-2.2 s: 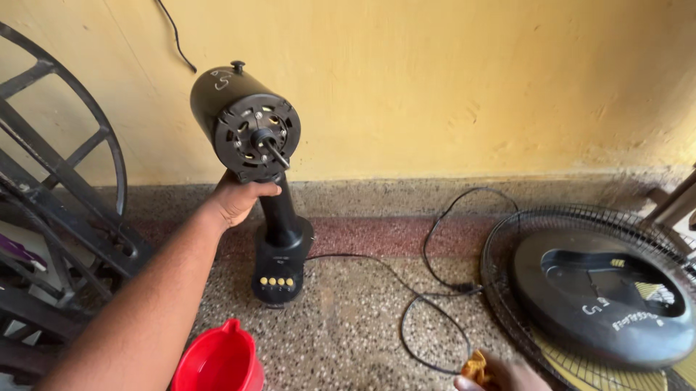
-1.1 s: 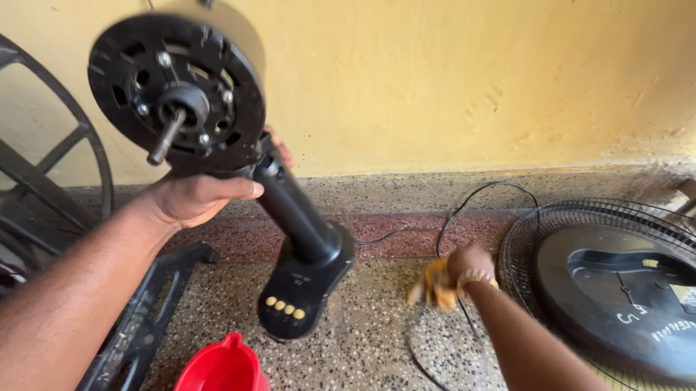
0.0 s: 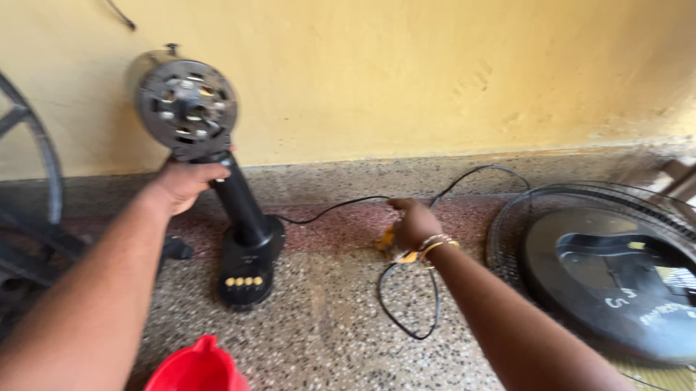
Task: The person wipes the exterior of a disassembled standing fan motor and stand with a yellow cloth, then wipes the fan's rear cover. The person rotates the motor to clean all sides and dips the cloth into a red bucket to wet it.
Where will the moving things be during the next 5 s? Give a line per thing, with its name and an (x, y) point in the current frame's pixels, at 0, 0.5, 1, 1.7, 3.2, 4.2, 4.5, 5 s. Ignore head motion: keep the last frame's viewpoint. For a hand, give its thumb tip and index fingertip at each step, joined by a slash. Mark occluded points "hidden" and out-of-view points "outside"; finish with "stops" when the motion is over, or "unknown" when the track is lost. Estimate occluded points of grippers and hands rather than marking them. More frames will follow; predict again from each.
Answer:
yellow cloth: (398, 245) (407, 252) (579, 286) (556, 357) (585, 356) (576, 352) (580, 359) (653, 320)
black power cord: (408, 206) (424, 225) (428, 254) (426, 259) (325, 167) (329, 213) (322, 230) (322, 230)
left hand: (224, 172)/(229, 147) (220, 172)/(218, 156) (237, 174)/(194, 161) (438, 307)/(410, 271) (310, 135)/(309, 123) (339, 237)/(323, 240) (346, 237)/(343, 242) (371, 267)/(359, 269)
right hand: (395, 226)/(391, 203) (404, 233)/(412, 217) (640, 265)/(614, 259) (587, 347)/(564, 339) (596, 327)/(578, 322) (594, 326)/(577, 317) (603, 332)/(584, 320) outside/(687, 290)

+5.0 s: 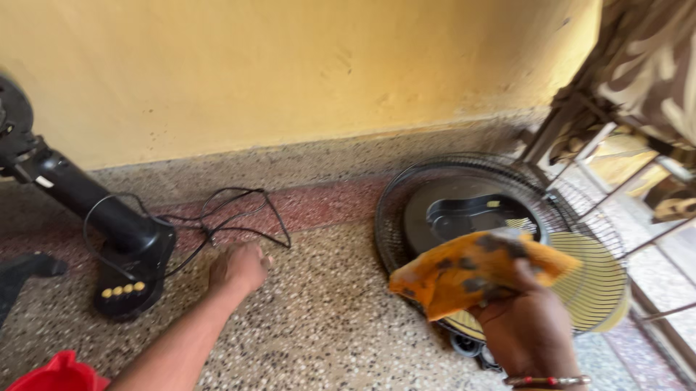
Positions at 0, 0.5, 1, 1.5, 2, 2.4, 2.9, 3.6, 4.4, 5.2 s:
yellow cloth: (478, 272) (634, 313) (638, 321) (619, 318) (496, 319) outside (382, 355) (240, 334) (330, 272) (279, 264)
round black fan cover: (473, 223) (473, 223) (499, 254) (558, 242) (374, 343) (313, 356) (270, 363) (302, 388) (284, 367) (300, 363)
left hand: (268, 262)/(257, 266) (407, 312)/(391, 290) (475, 320)/(477, 242) (559, 341)/(524, 236) (263, 339)/(224, 329) (200, 385)/(244, 353) (179, 382)/(229, 339) (202, 363)/(249, 349) (180, 360)/(221, 348) (221, 359)/(235, 363)
right hand: (526, 259)/(501, 242) (690, 298)/(669, 282) outside/(677, 291) (602, 266)/(556, 255) (467, 312)/(442, 298) (444, 302)/(420, 309) (418, 356)/(395, 338) (222, 291)/(260, 244) (348, 227)/(350, 236) (302, 265)/(310, 246)

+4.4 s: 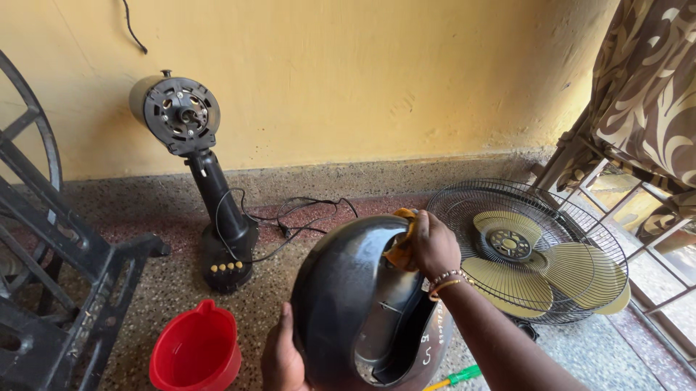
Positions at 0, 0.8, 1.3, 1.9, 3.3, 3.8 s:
yellow cloth: (402, 241) (371, 230) (454, 253) (345, 249) (443, 280) (451, 273)
round black fan cover: (368, 310) (366, 320) (385, 283) (354, 316) (372, 296) (399, 316)
left hand: (279, 307)/(300, 308) (295, 320)/(298, 330) (283, 296)/(291, 285) (305, 291)/(311, 307) (283, 300)/(310, 304) (319, 304)/(321, 320)
right hand: (421, 206)/(415, 218) (392, 228)/(390, 220) (443, 190)/(429, 203) (351, 250)/(360, 251) (461, 244)/(446, 254) (435, 221)/(424, 227)

